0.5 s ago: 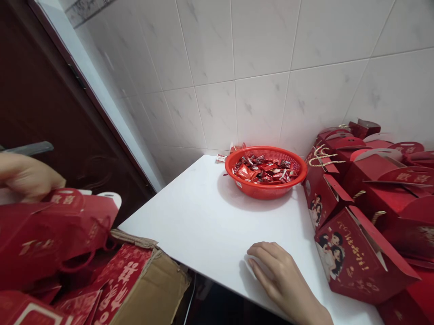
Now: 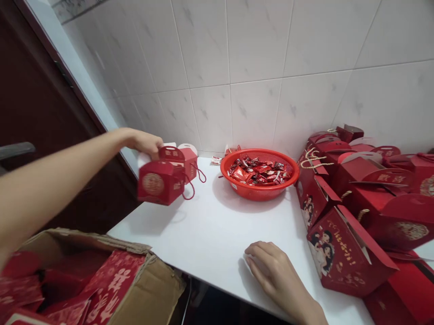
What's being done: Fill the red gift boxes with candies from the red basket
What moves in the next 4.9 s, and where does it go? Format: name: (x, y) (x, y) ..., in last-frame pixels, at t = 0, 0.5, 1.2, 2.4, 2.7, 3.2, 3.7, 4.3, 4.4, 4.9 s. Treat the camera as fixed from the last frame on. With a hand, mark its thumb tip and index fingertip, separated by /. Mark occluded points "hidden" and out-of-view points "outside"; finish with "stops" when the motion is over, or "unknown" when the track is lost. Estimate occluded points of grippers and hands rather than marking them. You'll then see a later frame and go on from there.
red gift box with round gold emblem: (161, 181) (207, 195) (234, 232) (241, 213) stops
red gift box with pale pink lid: (186, 162) (198, 159) stops
red and white candy packet: hidden hidden hidden hidden hidden hidden hidden (250, 150) (256, 151) (270, 178)
left hand: (153, 165)/(157, 166) (202, 175)/(207, 174) (226, 206)/(235, 214) (231, 185)/(230, 187) (258, 185)/(263, 179) (257, 183)/(264, 179) (250, 162)/(254, 157) (255, 153)/(253, 155) (259, 153)/(257, 156) (277, 178)/(278, 184)
right hand: (251, 258)/(245, 261) (252, 244)/(244, 231) (236, 223)/(242, 226) (260, 205)/(262, 194) (268, 187)/(264, 185) (275, 191)/(269, 193) (270, 193)/(266, 195) (270, 192)/(267, 190) (270, 191)/(269, 188) (274, 185)/(272, 185)

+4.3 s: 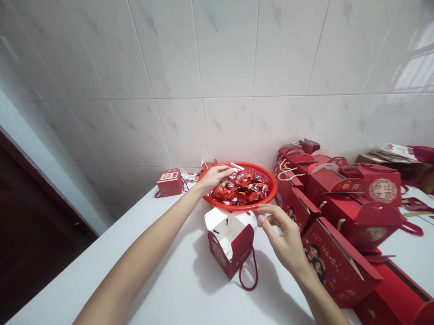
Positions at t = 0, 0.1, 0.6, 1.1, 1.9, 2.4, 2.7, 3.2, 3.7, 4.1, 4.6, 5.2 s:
red gift box with round gold emblem: (231, 245) (231, 245) (231, 245) (231, 245) (231, 250) (232, 248) (232, 250) (230, 255) (228, 253) (229, 252) (233, 260) (233, 263)
red and white candy packet: (233, 170) (240, 171) (261, 203) (226, 216) (232, 252) (232, 252) (232, 252) (232, 252) hidden hidden hidden hidden
red and gold candy packet: hidden hidden hidden hidden hidden (250, 189) (245, 204) (240, 228) (231, 255) (231, 255) (231, 255) hidden
left hand: (238, 171)/(235, 173) (243, 171)/(240, 175) (267, 201)/(267, 206) (232, 215)/(233, 213) (252, 206)/(253, 201) (250, 189)/(247, 193) (243, 199)/(245, 193) (242, 225)/(240, 221) (222, 219)/(222, 219) (215, 239)/(218, 222) (223, 248)/(229, 227) (231, 265)/(236, 244)
right hand: (261, 216)/(257, 213) (260, 215)/(258, 210) (266, 209)/(261, 207) (244, 224)/(239, 218) (245, 230)/(243, 241) (254, 221)/(249, 221) (254, 219)/(251, 221) (246, 229)/(244, 229) (243, 230)/(239, 223) (250, 227)/(248, 221) (249, 224)/(243, 222) (240, 232)/(242, 214)

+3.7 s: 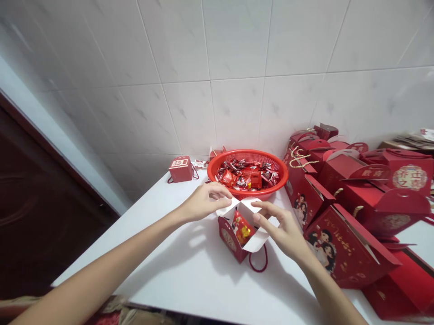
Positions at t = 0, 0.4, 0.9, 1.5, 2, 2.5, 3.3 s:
red gift box with round gold emblem: (238, 233) (239, 233) (243, 240) (243, 243) (243, 244) (242, 234) (241, 238)
left hand: (233, 202)/(232, 202) (226, 220)/(229, 205) (234, 228)/(240, 209) (242, 243)/(247, 225) (244, 241)/(248, 224) (242, 232)/(236, 217) (232, 218)/(245, 210)
right hand: (254, 213)/(250, 207) (260, 210)/(258, 205) (260, 207)/(253, 205) (251, 214)/(252, 198) (251, 214)/(243, 223) (256, 208)/(256, 216) (254, 209)/(252, 199)

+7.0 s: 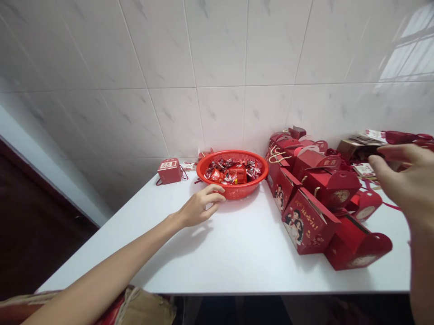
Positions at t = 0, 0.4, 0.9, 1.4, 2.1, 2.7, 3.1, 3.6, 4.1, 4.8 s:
red gift box with pale pink lid: (170, 171) (170, 171) (174, 166) (172, 169) (226, 222) (224, 210) (219, 211) (219, 213) (221, 217) (221, 219)
left hand: (218, 202)/(224, 204) (186, 168)/(190, 168) (180, 165)/(166, 162) (171, 164)/(163, 166) (199, 215)/(207, 204) (221, 192)/(226, 193) (215, 206)/(227, 192) (205, 223)/(218, 189) (219, 214)/(224, 187) (222, 243)/(235, 202)
right hand: (368, 159)/(369, 152) (253, 223)/(246, 222) (224, 241)/(216, 240) (225, 239)/(218, 238) (252, 206)/(241, 189) (245, 205)/(243, 196) (241, 205)/(237, 208) (232, 220)/(231, 205) (231, 232)/(233, 193) (230, 233)/(231, 198)

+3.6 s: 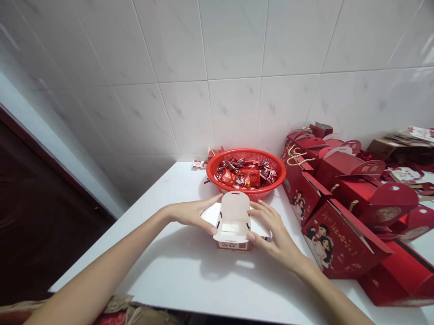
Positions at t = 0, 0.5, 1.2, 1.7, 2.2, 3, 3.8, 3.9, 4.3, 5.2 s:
large red snack packet with yellow label: hidden hidden hidden hidden hidden (268, 173) (270, 169) (275, 171) (278, 173) (280, 176)
left hand: (217, 235)/(231, 194) (232, 225)/(238, 192) (236, 260)/(250, 211) (242, 249)/(250, 215) (242, 182)/(241, 176) (249, 169)/(243, 169) (246, 183)/(247, 180) (246, 189)/(248, 186) (249, 192)/(254, 191) (249, 168)/(250, 161)
right hand: (247, 232)/(245, 214) (246, 246)/(248, 201) (245, 247)/(246, 206) (251, 242)/(249, 208) (271, 211)/(269, 197) (264, 174)/(266, 169) (281, 163)/(279, 172) (287, 164)/(284, 173) (291, 170)/(290, 176) (287, 177)/(287, 178)

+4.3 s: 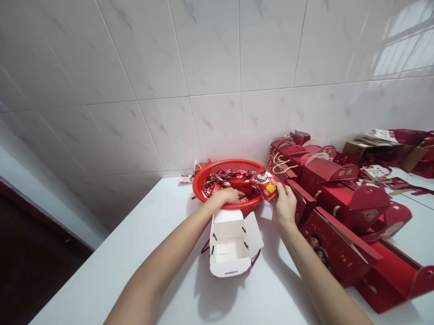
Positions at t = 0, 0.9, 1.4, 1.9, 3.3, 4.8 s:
large red snack packet with yellow label: (265, 184) (267, 189) (264, 190) (264, 192) (253, 195) (229, 238)
small red wrapped candy: hidden (233, 176) (234, 179) (234, 178) (229, 239) hidden
left hand: (239, 206)/(245, 204) (237, 182)/(237, 174) (236, 184)/(238, 176) (236, 183)/(235, 179) (221, 227)/(234, 215) (212, 232)/(232, 215)
right hand: (277, 181)/(277, 187) (273, 189)/(274, 189) (271, 191)/(272, 192) (270, 189)/(272, 192) (263, 199)/(262, 193) (239, 221)/(235, 221)

